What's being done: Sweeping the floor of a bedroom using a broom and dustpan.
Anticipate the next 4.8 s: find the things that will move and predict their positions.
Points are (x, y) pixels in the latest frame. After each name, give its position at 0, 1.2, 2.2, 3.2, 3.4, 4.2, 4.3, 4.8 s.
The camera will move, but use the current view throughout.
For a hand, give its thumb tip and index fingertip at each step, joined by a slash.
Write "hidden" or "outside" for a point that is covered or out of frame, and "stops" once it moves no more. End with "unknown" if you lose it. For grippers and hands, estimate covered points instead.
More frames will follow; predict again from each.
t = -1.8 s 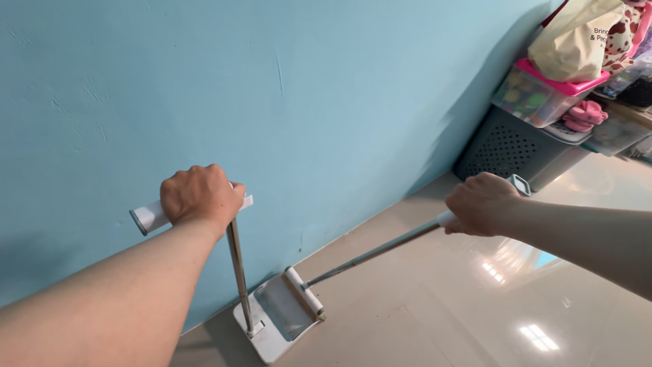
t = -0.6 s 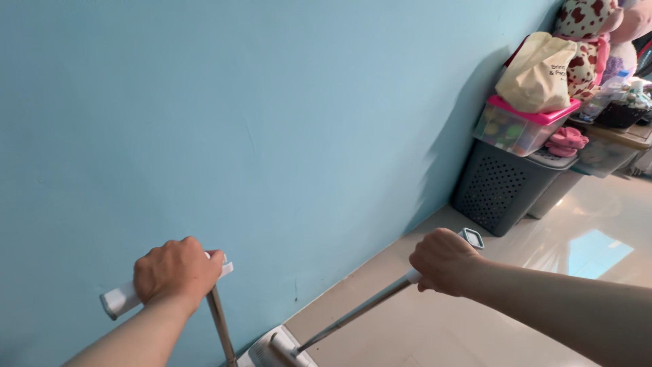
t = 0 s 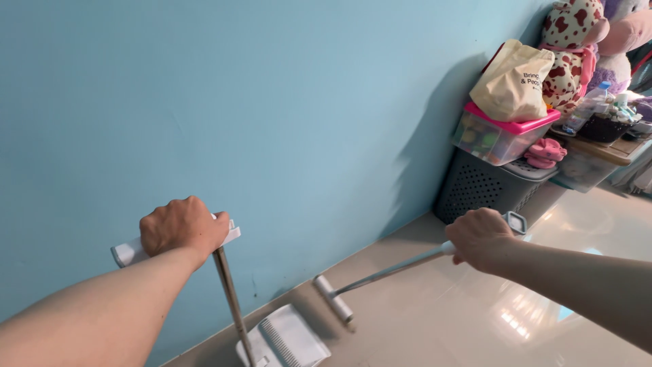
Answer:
white long-handled dustpan: (235, 311) (403, 219) (451, 210) (452, 215) (451, 214) (435, 224) (425, 229) (381, 248)
white broom with metal handle: (410, 264) (506, 217) (513, 203) (505, 207) (524, 198) (520, 203) (514, 205) (482, 209)
left hand: (215, 220)/(200, 235) (392, 154)/(381, 162) (440, 154)/(433, 160) (442, 153)/(440, 160) (437, 153)/(435, 163) (415, 164)/(406, 171) (406, 168)/(397, 175) (359, 185)/(352, 196)
right hand: (455, 267)/(470, 251) (574, 217)/(555, 203) (555, 202)/(543, 195) (542, 199)/(542, 202) (562, 187)/(557, 178) (544, 184)/(539, 181) (548, 193)/(542, 188) (514, 200)/(514, 187)

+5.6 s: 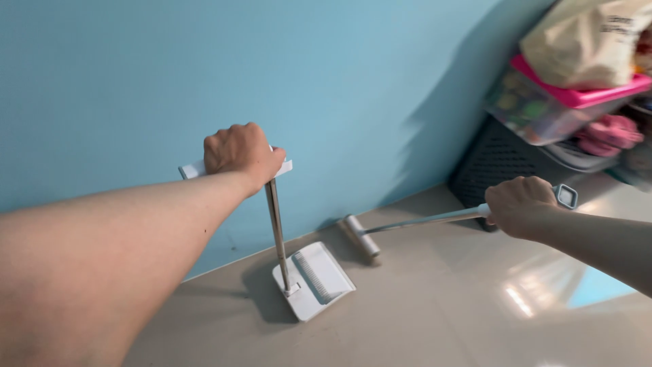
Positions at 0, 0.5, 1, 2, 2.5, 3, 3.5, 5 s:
white long-handled dustpan: (280, 245) (244, 276) (212, 289) (57, 316) (38, 325) outside outside outside
white broom with metal handle: (448, 217) (407, 217) (357, 242) (317, 243) (263, 268) (178, 330) (270, 303) outside
left hand: (274, 154)/(257, 161) (222, 190)/(206, 201) (193, 188)/(172, 194) (41, 227)/(9, 238) (32, 227)/(12, 238) (24, 240)/(0, 256) (32, 259)/(18, 271) outside
right hand: (487, 226)/(504, 217) (442, 211)/(443, 211) (390, 235)/(404, 228) (349, 241)/(348, 236) (297, 265)/(312, 250) (222, 335)/(254, 311) (308, 321)/(324, 308) outside

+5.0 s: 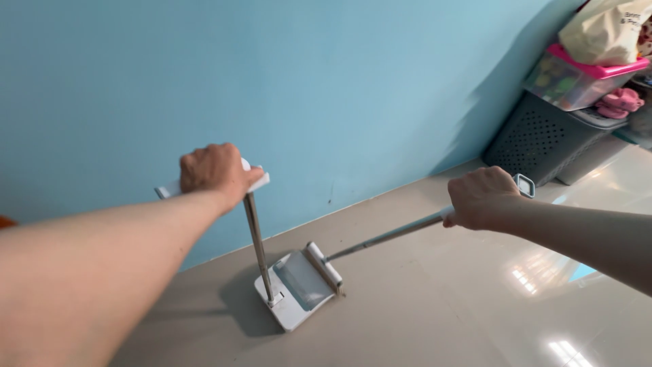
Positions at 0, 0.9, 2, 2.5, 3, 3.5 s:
white long-handled dustpan: (261, 255) (154, 289) (169, 283) (177, 282) (182, 280) (173, 288)
white broom with metal handle: (407, 228) (279, 271) (348, 263) (397, 235) (420, 224) (367, 246)
left hand: (259, 173)/(234, 173) (143, 204)/(114, 207) (165, 208)/(135, 215) (175, 208)/(145, 216) (170, 210)/(142, 217) (169, 210)/(138, 216)
right hand: (446, 230)/(471, 207) (319, 269)/(339, 252) (401, 262)/(451, 245) (446, 236)/(499, 226) (444, 229)/(459, 220) (390, 244)/(406, 224)

